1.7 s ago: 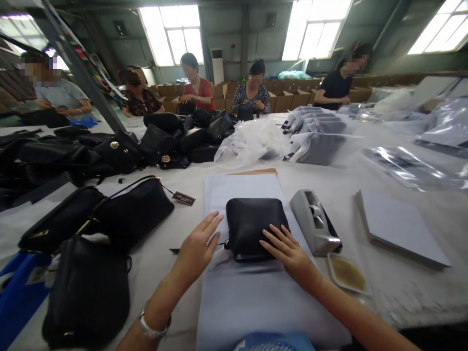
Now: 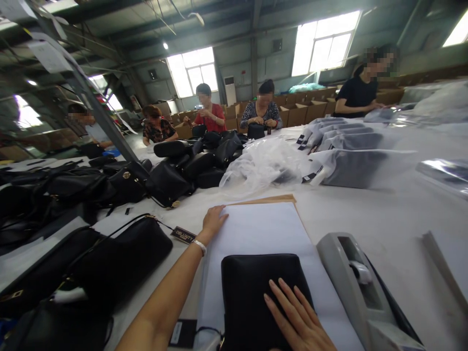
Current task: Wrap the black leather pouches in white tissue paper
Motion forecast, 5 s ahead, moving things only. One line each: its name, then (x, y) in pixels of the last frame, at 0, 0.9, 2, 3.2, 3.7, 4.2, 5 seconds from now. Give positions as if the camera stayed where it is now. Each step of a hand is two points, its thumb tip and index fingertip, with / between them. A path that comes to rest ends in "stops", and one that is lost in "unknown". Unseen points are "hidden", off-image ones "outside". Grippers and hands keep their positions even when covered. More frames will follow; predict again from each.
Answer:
black leather pouch: (265, 302) (265, 302) (265, 302) (271, 314) (268, 311) (261, 312) (269, 311)
white tissue paper sheet: (263, 283) (266, 282) (266, 301) outside outside outside (269, 345)
left hand: (227, 214)/(225, 209) (231, 211)/(230, 205) (228, 225)/(230, 221) outside/(278, 332) outside/(277, 332) outside outside/(280, 322)
right hand: (269, 344)/(264, 297) (268, 343)/(266, 297) (264, 218)/(255, 209) outside outside outside (294, 321)/(287, 314)

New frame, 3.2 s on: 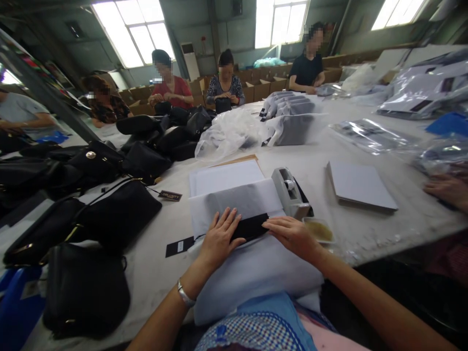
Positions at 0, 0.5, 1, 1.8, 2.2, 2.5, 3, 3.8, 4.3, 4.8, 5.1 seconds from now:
white tissue paper sheet: (247, 239) (246, 246) (242, 233) (236, 214) stops
strip of clear tape: hidden hidden hidden hidden hidden hidden hidden hidden (299, 205) (314, 212) (289, 194)
left hand: (244, 238)/(243, 215) (243, 237)/(242, 216) (248, 241)/(240, 231) (249, 239)/(242, 205) (223, 211)/(229, 202) (222, 206)/(226, 200) (217, 202)/(223, 191) (238, 219)/(242, 206) stops
right hand: (270, 231)/(261, 226) (271, 271)/(271, 274) (258, 223)/(258, 225) (251, 207)/(247, 207) (246, 199)/(246, 200) (246, 195)/(245, 197) (244, 193)/(244, 193) (299, 195)/(298, 199) (310, 207)/(306, 208) (323, 213)/(318, 212) (297, 194)/(289, 198)

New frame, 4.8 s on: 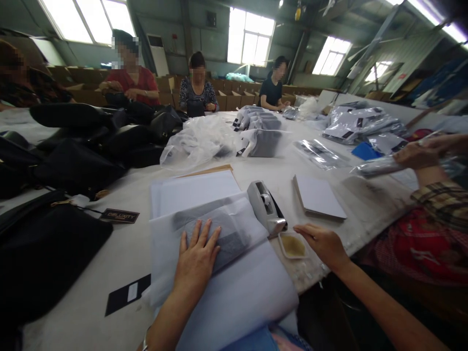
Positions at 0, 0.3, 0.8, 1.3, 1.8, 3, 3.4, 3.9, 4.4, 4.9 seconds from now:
white tissue paper sheet: (211, 239) (211, 239) (211, 239) (211, 239) (211, 239) (209, 241) (203, 245) (206, 240) stops
strip of clear tape: (291, 229) (270, 214) (214, 211) (221, 210) (221, 210) (221, 210) hidden hidden hidden hidden
strip of clear tape: hidden hidden hidden hidden (278, 211) (246, 222) (182, 219) (182, 213) (183, 217) (182, 220)
left hand: (215, 245)/(220, 228) (214, 246)/(220, 229) (215, 244)/(221, 228) (215, 244)/(220, 228) (216, 245)/(221, 229) (191, 234)/(196, 213) (184, 230)/(181, 205) (178, 231)/(176, 203) stops
right hand: (299, 230)/(294, 229) (278, 214)/(270, 216) (217, 213)/(221, 206) (261, 194)/(261, 188) (282, 214)/(281, 213) (249, 225)/(246, 225) (187, 230)/(193, 226) (187, 228)/(192, 210) (187, 224)/(193, 222) (188, 231)/(193, 217)

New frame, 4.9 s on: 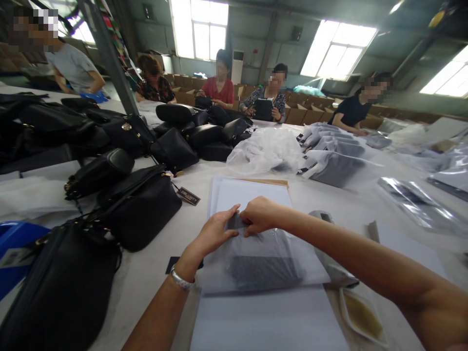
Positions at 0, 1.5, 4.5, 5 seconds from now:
black leather pouch: (263, 253) (281, 250) (365, 195) (365, 195)
black leather pouch: (145, 212) (145, 212) (169, 219) (247, 253)
white tissue paper sheet: (263, 253) (281, 250) (359, 192) (359, 192)
left hand: (237, 233)/(241, 204) (278, 257)/(277, 226) (162, 218)/(152, 211) (240, 297)/(218, 256)
right hand: (245, 235)/(251, 224) (321, 290)/(303, 297) unknown

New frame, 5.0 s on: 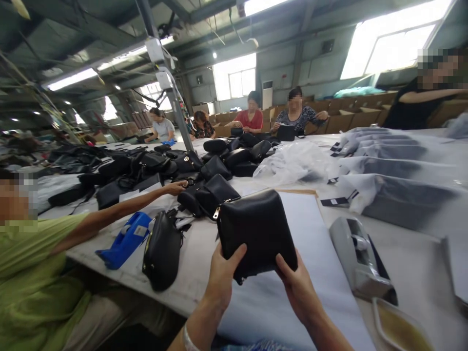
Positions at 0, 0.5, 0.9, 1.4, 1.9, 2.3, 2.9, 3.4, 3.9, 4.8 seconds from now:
black leather pouch: (256, 232) (283, 245) (298, 268) (291, 271) (281, 247) stops
white tissue paper sheet: (289, 278) (289, 278) (289, 278) (289, 278) (289, 278) (289, 278) (289, 278) (289, 278) (289, 278) (281, 253)
left hand: (243, 243)/(235, 229) (265, 251)/(257, 237) (244, 262)/(252, 278) (241, 283)/(256, 281) (239, 249)/(243, 242) (277, 258)/(279, 233) (280, 260)/(281, 236) (279, 259)/(281, 236) (275, 259)/(281, 235) (272, 263)/(280, 235)

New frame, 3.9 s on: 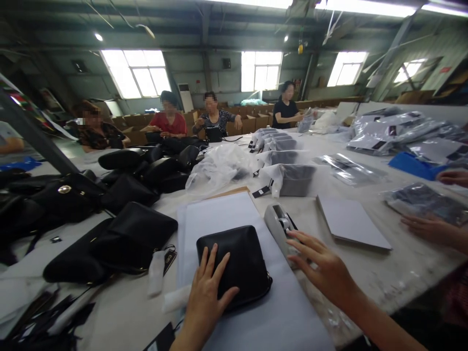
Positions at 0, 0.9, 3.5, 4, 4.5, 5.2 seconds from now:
black leather pouch: (234, 266) (234, 266) hidden hidden (245, 286) (237, 269)
white tissue paper sheet: (241, 278) (236, 267) hidden hidden (242, 251) (239, 290)
right hand: (292, 255)/(286, 242) (233, 209)/(234, 201) unknown

